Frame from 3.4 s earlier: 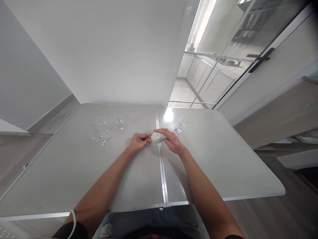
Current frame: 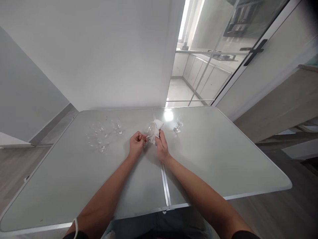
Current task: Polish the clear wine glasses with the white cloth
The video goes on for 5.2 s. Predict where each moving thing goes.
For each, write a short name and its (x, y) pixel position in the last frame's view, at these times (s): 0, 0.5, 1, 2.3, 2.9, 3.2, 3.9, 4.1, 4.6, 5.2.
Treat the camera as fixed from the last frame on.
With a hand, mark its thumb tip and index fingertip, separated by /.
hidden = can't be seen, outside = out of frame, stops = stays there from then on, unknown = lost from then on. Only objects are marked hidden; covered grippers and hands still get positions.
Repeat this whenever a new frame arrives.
white cloth: (157, 129) (152, 134) hidden (150, 144) (154, 143) (149, 139) (148, 144) (153, 144) (152, 145) (149, 142)
clear wine glass: (151, 133) (151, 138) (153, 135) (146, 134) stops
left hand: (146, 135)/(140, 141) (152, 142)/(147, 148) (148, 137)/(139, 143) (142, 133)/(143, 127) (143, 135)/(146, 128) (144, 136)/(142, 127) (143, 136)/(143, 127) (142, 137)/(144, 128) (142, 136)/(144, 128) (143, 136)/(142, 126)

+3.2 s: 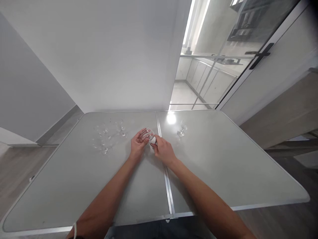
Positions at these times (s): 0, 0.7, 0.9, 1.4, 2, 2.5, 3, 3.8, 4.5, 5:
white cloth: (153, 142) (151, 147) (156, 148) (155, 148) (152, 145) (155, 143) (156, 143) (154, 143) (154, 142) (155, 145)
clear wine glass: (148, 136) (148, 135) (150, 137) (149, 136) (148, 136) (145, 135) (144, 134) (142, 140) (139, 140) (139, 138)
left hand: (148, 139)/(146, 129) (146, 139)/(147, 130) (145, 139)/(148, 131) (146, 139)/(147, 131) (147, 139)/(145, 129) (140, 138)/(141, 128) (148, 140)/(140, 128) (150, 139)/(147, 138) stops
right hand: (152, 144)/(151, 141) (151, 144)/(151, 145) (153, 144)/(151, 148) (153, 145)/(151, 147) (152, 143)/(151, 141) (159, 137)/(157, 137) (157, 137)/(156, 133) (156, 146)/(152, 135) stops

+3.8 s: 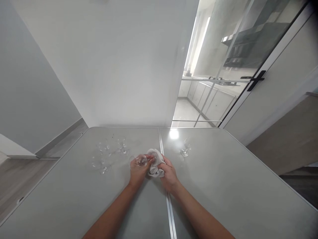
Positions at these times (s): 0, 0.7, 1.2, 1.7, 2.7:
white cloth: (156, 163) (157, 162) (157, 167) (158, 167) (162, 166)
right hand: (158, 167)/(155, 155) (159, 168)/(155, 155) (160, 168)/(156, 156) (162, 167)/(157, 157) (157, 161)/(157, 163)

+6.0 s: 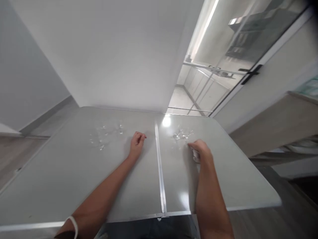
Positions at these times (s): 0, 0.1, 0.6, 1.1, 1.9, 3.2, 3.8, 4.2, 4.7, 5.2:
white cloth: (196, 155) (198, 160) (149, 150) (142, 138) (163, 156) hidden (160, 163) (162, 175) (167, 166) (166, 183)
clear wine glass: (120, 127) (120, 127) (120, 127) (130, 125) (153, 138) (150, 145) (157, 159) (159, 172) (163, 162) (162, 174)
right hand: (189, 147)/(193, 148) (184, 152)/(191, 153) (135, 135)/(132, 129) (135, 124)/(135, 127) (169, 138)/(164, 135) unknown

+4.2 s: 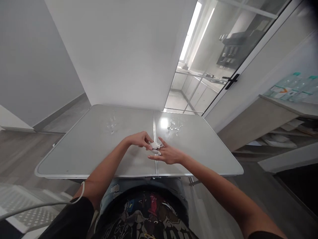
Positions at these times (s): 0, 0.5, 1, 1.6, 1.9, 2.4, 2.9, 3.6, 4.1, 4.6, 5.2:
white cloth: (156, 147) (159, 141) (158, 146) (161, 136) (158, 134) (160, 129) (158, 129) (155, 130) (150, 127) stops
clear wine glass: (155, 146) (157, 140) (156, 144) (158, 135) (155, 133) (155, 129) (152, 128) (152, 130) (150, 131) (153, 134) (148, 130)
left hand: (152, 150)/(155, 147) (151, 144)/(154, 137) (155, 150)/(158, 145) (155, 141)/(155, 133) (154, 138)/(153, 131) (149, 132)/(149, 129) (149, 131)/(149, 130) (149, 134)/(149, 130) (147, 134)/(146, 135) (149, 137)/(150, 132) (146, 129)/(147, 131)
right hand: (162, 156)/(149, 156) (165, 143)/(159, 130) (163, 153)/(154, 142) (165, 139)/(161, 125) (162, 135)/(161, 123) (163, 131)/(166, 124) unknown

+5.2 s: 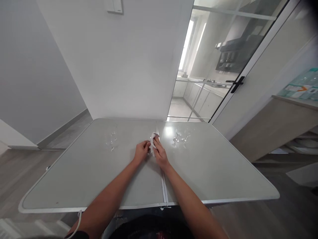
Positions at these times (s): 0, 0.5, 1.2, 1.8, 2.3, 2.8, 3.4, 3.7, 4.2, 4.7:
white cloth: (154, 143) (157, 146) (154, 150) (152, 153) stops
left hand: (149, 143)/(151, 145) (154, 151)/(155, 146) (153, 146)/(154, 149) (152, 144)/(145, 143) (146, 140)/(150, 137) (148, 142)/(149, 136) (149, 143)/(150, 137) stops
right hand: (154, 147)/(153, 138) (159, 146)/(155, 142) (159, 143)/(157, 142) (154, 145)/(152, 145) (155, 145)/(150, 148) (152, 148)/(151, 148) (152, 148)/(153, 149) (152, 147)/(151, 150) stops

